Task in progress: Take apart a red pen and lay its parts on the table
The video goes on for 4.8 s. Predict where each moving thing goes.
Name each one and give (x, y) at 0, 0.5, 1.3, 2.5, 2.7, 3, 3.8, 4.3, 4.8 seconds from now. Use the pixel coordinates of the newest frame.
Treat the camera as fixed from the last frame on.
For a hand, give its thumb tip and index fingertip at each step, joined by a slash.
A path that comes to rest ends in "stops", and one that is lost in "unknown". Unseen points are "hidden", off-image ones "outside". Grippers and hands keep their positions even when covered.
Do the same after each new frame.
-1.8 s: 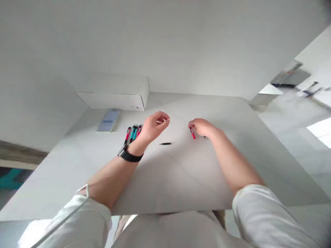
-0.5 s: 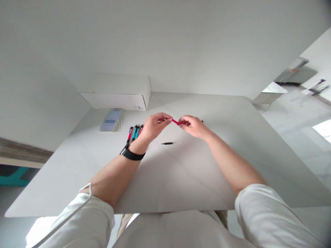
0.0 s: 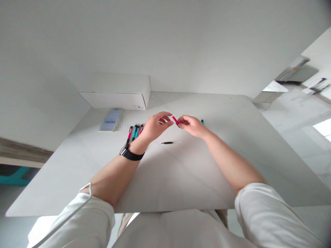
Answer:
red pen barrel: (176, 121) (184, 114) (179, 122) (175, 122) (176, 124) (176, 124) stops
black pen grip with tip and refill: (168, 143) (169, 142) (161, 123) (164, 122) (166, 122) (167, 123) (168, 124) stops
left hand: (173, 122)/(172, 117) (169, 142)/(169, 141) (161, 124)/(161, 123) (166, 122)/(168, 122) (168, 124)/(169, 124) (169, 124)/(170, 124) (170, 125)/(171, 125) stops
right hand: (178, 125)/(178, 124) (184, 118)/(184, 117) (184, 124)/(182, 124) (181, 123)/(178, 122) (179, 125)/(179, 125) (178, 127)/(177, 123) (178, 126)/(178, 126) stops

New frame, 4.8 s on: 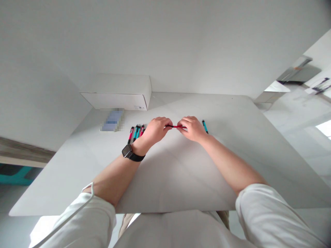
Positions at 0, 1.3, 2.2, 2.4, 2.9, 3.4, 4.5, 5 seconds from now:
red pen barrel: (178, 127) (187, 121) (213, 108) (214, 118) (210, 127) stops
black pen grip with tip and refill: (169, 126) (185, 132) (211, 120) (215, 127) (211, 134) stops
red pen barrel: hidden hidden hidden hidden (148, 137) (148, 137) (175, 133) (177, 128)
black pen grip: hidden hidden hidden hidden (145, 145) (145, 145) (167, 134) (167, 127)
left hand: (171, 128)/(172, 128) (166, 118)/(166, 119) (167, 118)/(166, 119) (166, 119)/(165, 118) (155, 117)/(154, 116) (147, 134)/(146, 131) (169, 134)/(170, 131) (170, 130)/(170, 126)
right hand: (178, 129)/(179, 128) (186, 117)/(186, 112) (208, 105)/(209, 100) (207, 114)/(208, 110) (206, 123)/(205, 122) (207, 118)/(207, 117) (177, 134)/(175, 134) (180, 129)/(179, 130)

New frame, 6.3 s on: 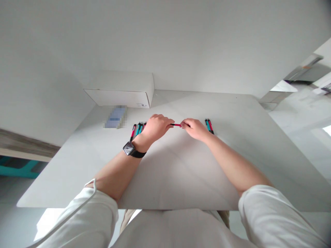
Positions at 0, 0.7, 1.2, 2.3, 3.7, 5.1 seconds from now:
red pen barrel: (179, 125) (179, 125) (180, 125) (181, 125) (193, 125) (192, 134)
black pen grip: (172, 124) (172, 124) (172, 125) (171, 125) (166, 123) (164, 123)
white ink refill: hidden hidden hidden hidden (171, 119) (185, 115)
left hand: (173, 126)/(173, 124) (173, 125)/(173, 125) (173, 126)/(173, 126) (171, 126)/(174, 124) (166, 124)/(168, 123) (166, 122)/(166, 123)
right hand: (183, 125)/(181, 128) (183, 125)/(182, 128) (181, 128)/(182, 127) (182, 127)/(182, 124) (191, 123)/(191, 118) (193, 114)/(192, 115)

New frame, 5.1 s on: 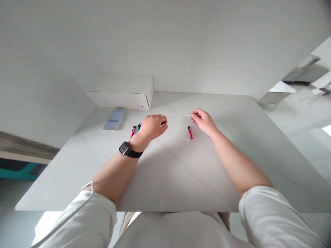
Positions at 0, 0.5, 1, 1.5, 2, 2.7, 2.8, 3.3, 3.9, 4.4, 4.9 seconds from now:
black pen grip: (163, 124) (168, 125) (170, 128) (169, 126) (168, 127) (175, 122) (175, 122) (175, 122) (178, 122) (172, 133) (169, 137)
white ink refill: (184, 116) (179, 136) (176, 138) stops
small metal spring: hidden hidden hidden (175, 127) (175, 135) stops
silver pen tip cone: hidden hidden hidden hidden hidden (171, 122) (171, 122) (171, 121) (165, 124) (164, 129) (163, 134)
left hand: (165, 123)/(166, 124) (169, 126)/(170, 127) (173, 129)/(173, 130) (172, 128)/(173, 124) (172, 130)/(171, 125) (171, 122)/(170, 123) (171, 121)/(170, 123) (170, 120)/(170, 124) (165, 124)/(163, 125) (161, 133)/(163, 133) (161, 136)/(164, 133)
right hand: (192, 115)/(191, 116) (185, 128)/(183, 130) (178, 129)/(177, 130) (177, 127)/(177, 128) (175, 130)/(174, 131) (180, 123)/(179, 127) (179, 124)/(179, 126) (178, 124)/(179, 124) (182, 124)/(180, 122) (177, 131)/(173, 130) (172, 132)/(168, 131)

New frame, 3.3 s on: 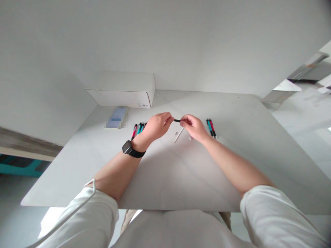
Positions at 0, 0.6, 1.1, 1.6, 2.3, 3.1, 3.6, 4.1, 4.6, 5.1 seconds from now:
black pen grip: (177, 121) (180, 121) (174, 131) (171, 136) (171, 136) (171, 136) (179, 124) stops
silver pen tip cone: (173, 120) (167, 122) (166, 128) (165, 132) (165, 132) (165, 131) (170, 125) (174, 124) stops
left hand: (172, 119)/(172, 123) (166, 123)/(165, 123) (162, 131)/(165, 132) (163, 134)/(166, 132) (163, 122)/(163, 124) (163, 130)/(166, 132) (168, 127)/(169, 126) (172, 125)/(174, 125) (175, 123)/(175, 125) (175, 123)/(175, 123)
right hand: (180, 122)/(181, 123) (184, 122)/(182, 121) (179, 129)/(175, 129) (174, 130)/(170, 130) (200, 125)/(196, 123) (175, 134)/(171, 135) (181, 126)/(178, 125) (182, 126)/(178, 125) (183, 125)/(179, 123) (182, 126)/(182, 123)

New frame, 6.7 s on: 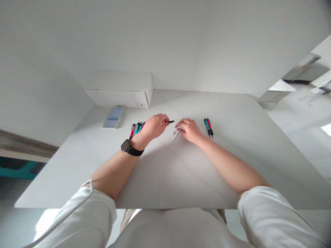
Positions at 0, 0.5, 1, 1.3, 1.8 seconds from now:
black pen grip: (170, 122) (170, 123) (173, 124) (171, 119) (167, 115)
white ink refill: (176, 136) (176, 136) (176, 136) (176, 136) (181, 118)
small metal spring: (175, 132) (177, 122) hidden hidden hidden
right hand: (178, 129)/(176, 128) (180, 122)/(178, 123) (179, 123)/(175, 122) (180, 129)/(176, 129) (184, 121)/(180, 118)

